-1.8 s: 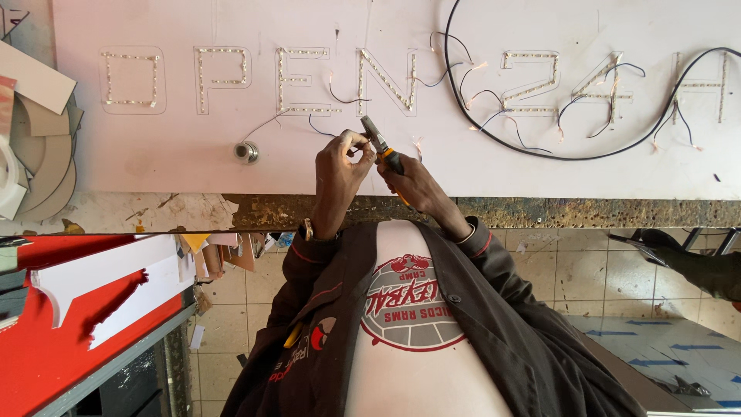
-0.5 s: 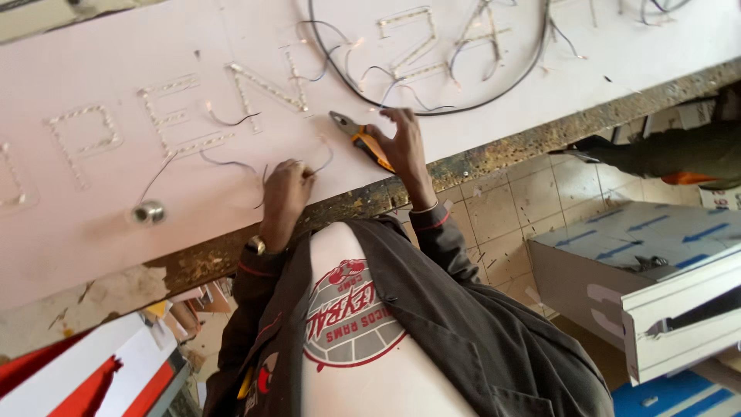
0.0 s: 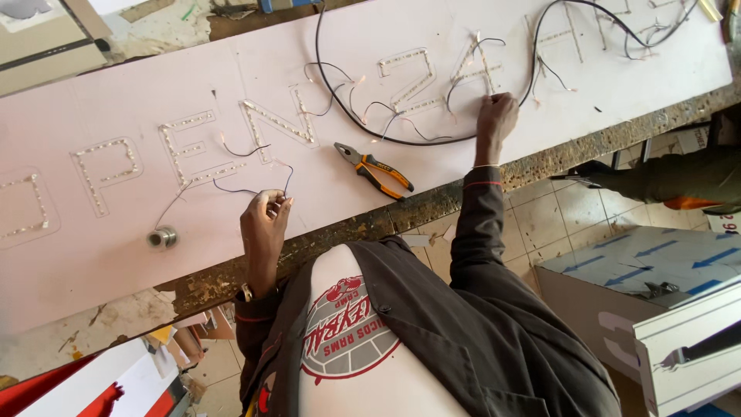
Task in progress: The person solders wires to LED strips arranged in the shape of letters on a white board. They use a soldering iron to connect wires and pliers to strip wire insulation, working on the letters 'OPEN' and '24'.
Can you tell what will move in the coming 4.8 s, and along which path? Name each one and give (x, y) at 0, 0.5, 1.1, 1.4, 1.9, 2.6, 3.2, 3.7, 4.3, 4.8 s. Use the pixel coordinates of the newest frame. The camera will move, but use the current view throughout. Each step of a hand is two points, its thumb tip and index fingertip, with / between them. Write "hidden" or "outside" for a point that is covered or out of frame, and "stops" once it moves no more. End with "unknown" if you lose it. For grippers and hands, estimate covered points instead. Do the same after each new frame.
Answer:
blue soldering iron: hidden (270, 9) (270, 9) (270, 9) (270, 9) hidden hidden (264, 12) (296, 13) (243, 52)
short blue wire: (287, 184) (288, 183) (216, 206) (220, 211) (237, 222) (232, 234) (160, 233) (106, 235) (130, 215) (130, 215)
short black wire: (492, 39) (491, 32) (359, 120) (297, 162) (303, 166) (303, 166) (303, 166) (303, 166) (303, 166) (282, 160)
short black wire: (329, 65) (329, 65) (329, 65) (329, 65) (324, 71) (257, 149) (185, 232) (49, 244) (91, 190) (91, 190)
left hand: (289, 200)/(281, 197) (285, 203)/(280, 199) (232, 215)/(226, 224) (236, 223)/(230, 221) (241, 217)/(242, 214) (233, 231)/(234, 231) (181, 233)/(179, 230) (80, 240)/(75, 237) (119, 205)/(103, 202) (244, 155)/(240, 157)
right hand: (479, 94)/(494, 96) (503, 49)/(499, 39) (329, 145)/(324, 143) (312, 155)/(315, 150) (336, 73)/(337, 71) (290, 124)/(296, 121) (197, 233)/(193, 228) outside/(275, 8) outside/(300, 19) (269, 46)/(267, 50)

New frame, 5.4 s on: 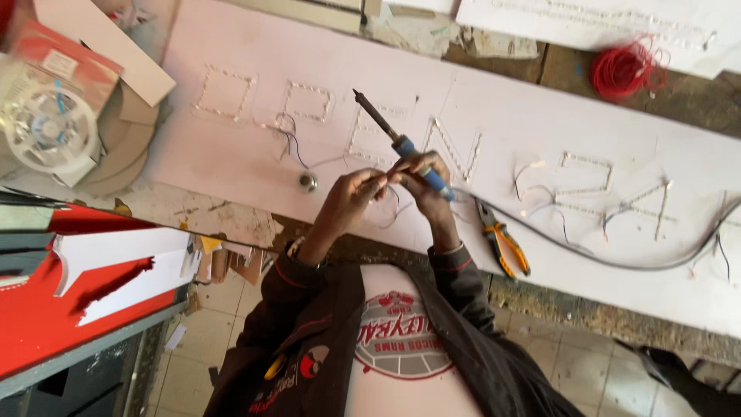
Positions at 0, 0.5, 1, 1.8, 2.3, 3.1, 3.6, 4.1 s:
blue soldering iron: (405, 147) (397, 170) (395, 158) stops
short black wire: (386, 176) (383, 194) (359, 197) (336, 182) stops
left hand: (385, 182)/(391, 188) (380, 204)/(379, 200) (368, 198)/(356, 201) (343, 183)/(344, 184) (337, 179)/(341, 179) stops
right hand: (390, 179)/(410, 169) (383, 192)/(399, 190) (382, 177)/(395, 174) (418, 138)/(411, 147) (418, 140)/(409, 148) stops

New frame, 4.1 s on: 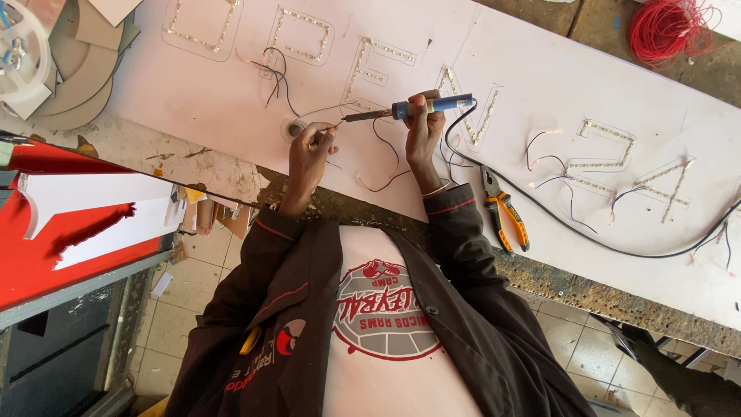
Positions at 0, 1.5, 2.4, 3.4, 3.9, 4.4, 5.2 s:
orange and black pliers: (500, 206) (500, 206) (500, 206) (500, 200) (390, 154) (355, 157) (372, 159)
blue soldering iron: (403, 110) (403, 119) (452, 86) hidden hidden outside hidden
short black wire: (328, 131) (331, 133) (322, 143) (350, 135) (348, 137) (332, 139) (343, 145)
left hand: (331, 130)/(336, 128) (331, 134)/(335, 131) (332, 141)/(336, 141) (354, 142)/(355, 145) (351, 140)/(354, 141) (339, 145)/(340, 147) (352, 149)/(353, 148)
right hand: (422, 95)/(409, 98) (421, 101)/(408, 104) (488, 70)/(459, 72) (483, 221)/(505, 219) (382, 178)/(387, 171) (356, 174)/(353, 181) (367, 183)/(376, 190)

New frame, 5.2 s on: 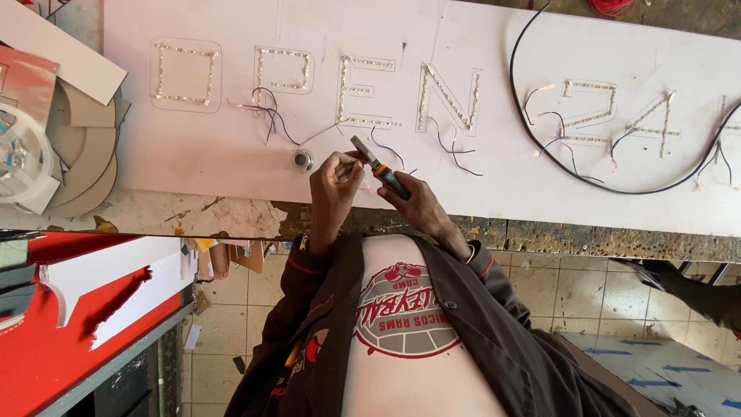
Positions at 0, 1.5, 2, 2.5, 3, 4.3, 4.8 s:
orange and black pliers: (381, 170) (519, 161) stops
short black wire: (352, 164) (394, 171) (364, 145) (229, 132) (237, 142) stops
short black wire: (265, 90) (265, 90) (265, 90) (265, 90) (273, 102) (369, 205) (367, 181)
short blue wire: (461, 166) (468, 158) (475, 132) (483, 125) (488, 106) stops
short black wire: (447, 148) (453, 148) (458, 138) (445, 134) (432, 130) (427, 135) (427, 135)
left hand: (360, 166)/(360, 164) (400, 179)/(396, 176) (369, 148)/(369, 147) (232, 133)/(231, 131) (281, 119)/(277, 118) (359, 202)/(368, 213) (369, 192)/(363, 188)
right hand: (379, 193)/(388, 197) (459, 160)/(463, 159) (479, 142)/(479, 139) (481, 136)/(483, 139) (443, 144)/(448, 135) (379, 199)/(367, 206) (370, 180)/(368, 194)

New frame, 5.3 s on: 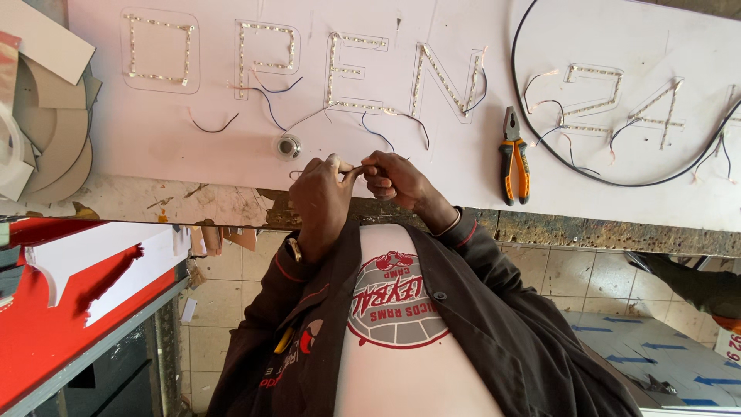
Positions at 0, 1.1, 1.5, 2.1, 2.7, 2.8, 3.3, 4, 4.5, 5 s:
blue soldering iron: hidden outside (409, 32) (400, 84) (392, 89) stops
short black wire: (358, 169) (317, 157) (317, 143) (318, 133) stops
left hand: (363, 171)/(345, 172) (322, 161)/(319, 156) (322, 144)/(321, 144) (322, 135)/(320, 132) stops
right hand: (366, 161)/(374, 170) outside (452, 7)/(424, 21) (409, 53)/(389, 67) (406, 55)/(390, 73) stops

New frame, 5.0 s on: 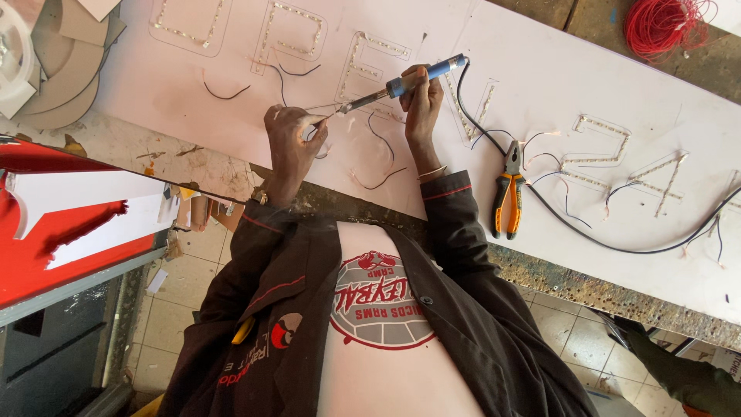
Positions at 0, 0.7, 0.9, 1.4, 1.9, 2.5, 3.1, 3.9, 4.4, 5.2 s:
orange and black pliers: (509, 185) (509, 185) (509, 185) (509, 185) (509, 185) (509, 185) (509, 185) (465, 171) (367, 168) (372, 172)
blue soldering iron: (397, 87) (400, 86) (399, 87) (396, 85) (397, 88) (416, 87) (521, 2) (536, 18) stops
short black wire: (318, 123) (319, 124) (319, 123) (319, 121) (317, 121) (312, 126) (335, 143) (353, 144) (338, 150) (340, 158)
left hand: (326, 121)/(324, 120) (328, 121)/(326, 118) (327, 122)/(324, 118) (327, 120)/(324, 115) (326, 118)/(323, 114) (323, 123)/(316, 118) (336, 147)/(338, 137) (356, 146)/(357, 143) (338, 156)/(337, 156) (348, 163)/(347, 160)
right hand: (423, 66)/(403, 81) (423, 64)/(402, 81) (423, 64)/(402, 82) (421, 64)/(399, 81) (422, 64)/(399, 80) (454, 58)/(429, 65) outside/(531, 32) (438, 193)/(440, 182) (359, 198)/(356, 191) (367, 199)/(369, 202)

